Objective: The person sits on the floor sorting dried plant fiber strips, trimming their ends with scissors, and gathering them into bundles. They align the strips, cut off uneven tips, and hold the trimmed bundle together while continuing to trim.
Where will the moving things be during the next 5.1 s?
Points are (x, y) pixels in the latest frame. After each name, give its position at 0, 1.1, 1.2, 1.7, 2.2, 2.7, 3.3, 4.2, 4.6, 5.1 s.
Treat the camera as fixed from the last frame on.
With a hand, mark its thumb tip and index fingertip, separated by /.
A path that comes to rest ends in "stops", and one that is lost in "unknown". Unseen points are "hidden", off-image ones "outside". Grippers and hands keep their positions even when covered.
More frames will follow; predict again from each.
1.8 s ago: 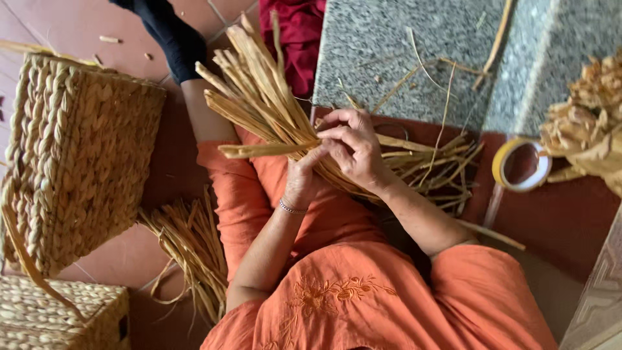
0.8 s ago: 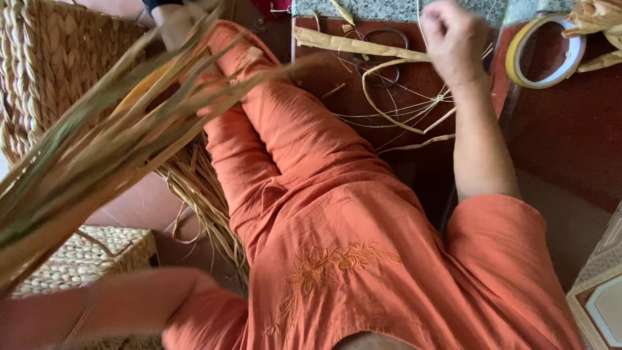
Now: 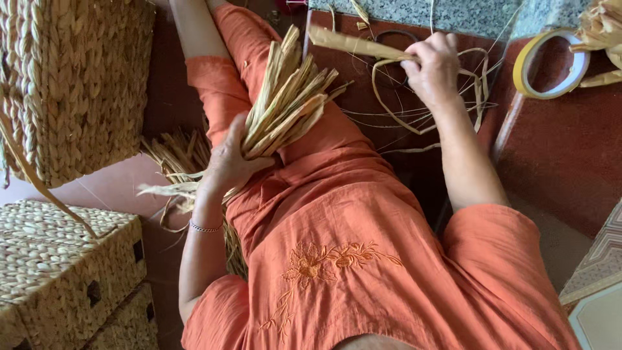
dark metal scissors: (384, 53) (384, 53) (384, 53) (384, 53) (434, 47) (379, 110) (349, 128) (359, 127) (408, 30) (411, 32)
wide dried fiber strip: (384, 52) (334, 89) (335, 101) (332, 102) (343, 108) (345, 109) (348, 111) (372, 97) (361, 129) (362, 127)
thin curved dried fiber strip: (384, 105) (384, 105) (384, 105) (384, 105) (384, 105) (384, 105) (384, 105) (384, 105) (374, 55) (374, 63)
left hand: (271, 163)/(250, 118) (259, 72)/(264, 72) (249, 94)/(250, 94) (268, 125)/(262, 98) (286, 91)/(287, 80) (310, 95)/(316, 87) (326, 100)/(331, 99) (330, 108)/(337, 111) (322, 125)/(322, 113) (325, 104)/(333, 100)
right hand: (399, 55)/(408, 51) (394, 84)/(389, 95) (404, 79)/(407, 83) (407, 52)/(399, 42) (429, 61)/(443, 25) (377, 125)/(365, 96) (333, 148)/(340, 94) (351, 124)/(352, 102) (393, 15)/(407, 22) (383, 41)/(393, 28)

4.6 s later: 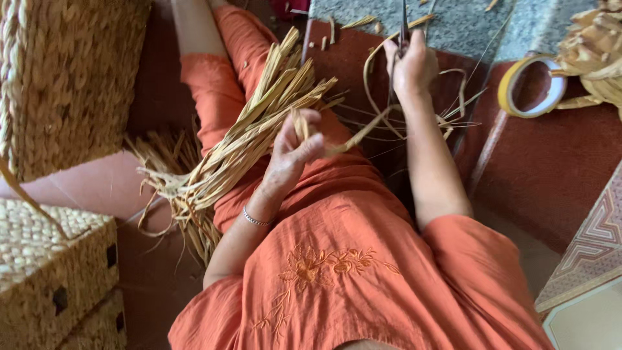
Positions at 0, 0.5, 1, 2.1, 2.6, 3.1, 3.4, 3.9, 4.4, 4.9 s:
dark metal scissors: (400, 49) (405, 51) (364, 102) (466, 91) (386, 152) (417, 141) (385, 121) (358, 62) (359, 54) (303, 90)
wide dried fiber strip: (355, 141) (355, 139) (331, 110) (343, 109) (304, 103) (165, 72) (165, 87) (268, 113) (258, 121) (270, 103)
thin curved dried fiber strip: (367, 70) (368, 77) (336, 99) (342, 113) (307, 103) (166, 76) (166, 90) (266, 116) (255, 124) (264, 109)
left hand: (317, 134)/(317, 123) (321, 114)/(328, 111) (333, 84)/(336, 75) (254, 59)/(272, 63) (179, 55)/(186, 46) outside outside/(3, 109) (108, 187)/(108, 184) (105, 233)/(107, 229) (144, 173)/(111, 164)
right hand: (387, 33)/(399, 41) (378, 57)/(388, 46) (344, 113)/(352, 93) (468, 84)/(445, 82) (382, 146)/(369, 148) (422, 122)/(401, 126) (382, 115)/(364, 111) (342, 43)/(344, 36) (337, 40)/(343, 24) (276, 96)/(280, 77)

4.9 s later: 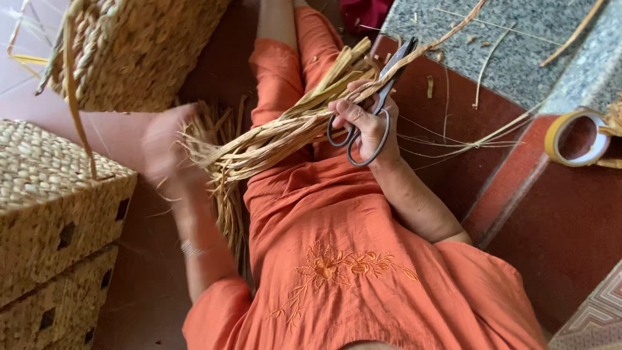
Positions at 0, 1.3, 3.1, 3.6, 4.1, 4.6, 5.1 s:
dark metal scissors: (374, 102) (373, 99) (358, 96) (306, 112) (304, 106) (368, 118) (426, 136)
wide dried fiber strip: (335, 107) (324, 70) hidden (120, 226) hidden hidden hidden
left hand: (197, 140)/(171, 123) (271, 93)/(279, 89) unknown
right hand: (344, 101)/(350, 86) (381, 94)/(355, 87) (349, 99)/(346, 94) (286, 122)/(284, 87) (289, 117)/(286, 81) (349, 124)/(355, 108) (414, 132)/(410, 129)

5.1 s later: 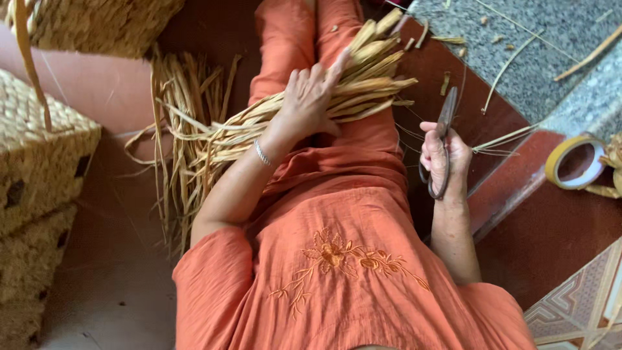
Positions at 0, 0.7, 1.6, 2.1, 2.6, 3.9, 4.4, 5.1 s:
bundle of dried fiber strips: (296, 109) (303, 115) (301, 120) (299, 117) (305, 120) (301, 120) stops
dark metal scissors: (440, 138) (453, 126) (398, 122) (405, 99) (430, 73) (399, 93) (398, 89) (414, 103)
left hand: (331, 127)/(338, 49) (347, 129)/(337, 86) (328, 86)/(328, 76) (329, 97)/(328, 90) (343, 108)/(337, 91) (342, 100)/(340, 92) (344, 98)/(344, 92) (339, 89)/(343, 85)
right hand: (430, 132)/(424, 127) (446, 120)/(435, 110) (402, 129)/(379, 105) (397, 105)/(399, 72) (398, 72)/(412, 55) (394, 90)/(386, 74) (405, 82)/(377, 82) (414, 105)/(395, 77)

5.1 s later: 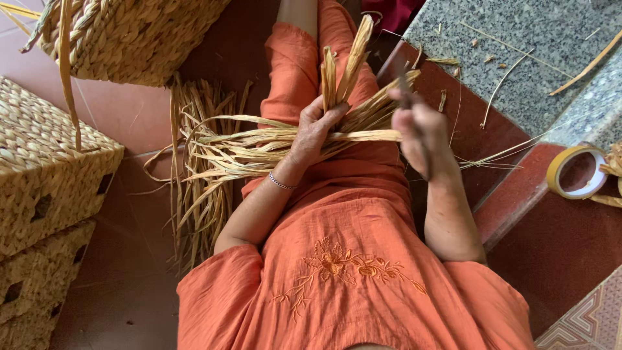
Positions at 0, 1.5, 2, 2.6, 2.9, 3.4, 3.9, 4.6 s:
dark metal scissors: (412, 117) (407, 103) (409, 103) (411, 102) (418, 98) (482, 113) (455, 141) (422, 134)
left hand: (342, 107)/(346, 103) (345, 111)/(346, 108) (350, 117)/(349, 112) (351, 119)/(352, 113) (352, 118)/(353, 110) (344, 106)/(345, 95) (363, 158)/(372, 109) (355, 100)/(359, 96)
right hand: (411, 118)/(394, 94) (394, 104)/(403, 76) (403, 103)/(403, 83) (404, 98)/(403, 82) (420, 95)/(401, 90) (472, 98)/(466, 95) (438, 132)/(439, 126) (427, 128)/(404, 120)

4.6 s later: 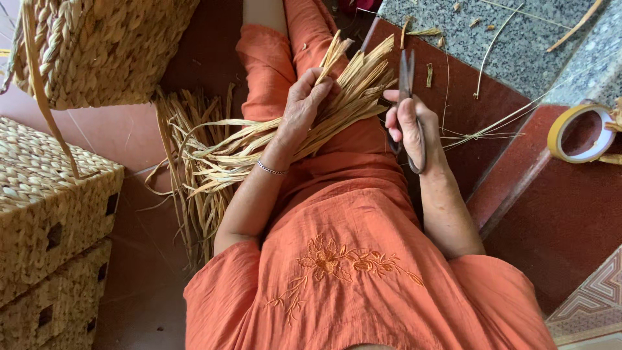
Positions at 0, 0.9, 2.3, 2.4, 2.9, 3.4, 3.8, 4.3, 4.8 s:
dark metal scissors: (406, 109) (391, 106) (417, 129) (417, 127) (403, 121) (402, 117) (424, 116) (416, 122) (392, 132)
left hand: (333, 84)/(336, 78) (334, 90)/(330, 74) (348, 106)/(344, 100) (345, 100)/(343, 95) (343, 104)/(342, 104) (346, 109)/(344, 109) (334, 91)/(336, 87) (363, 94)/(359, 93) (368, 99)/(366, 85)
right hand: (409, 102)/(387, 97) (381, 101)/(385, 78) (425, 118)/(398, 120) (422, 119)/(397, 119) (402, 118)/(392, 102) (401, 112)/(387, 111) (432, 107)/(405, 109) (421, 117)/(397, 116) (381, 129)/(386, 109)

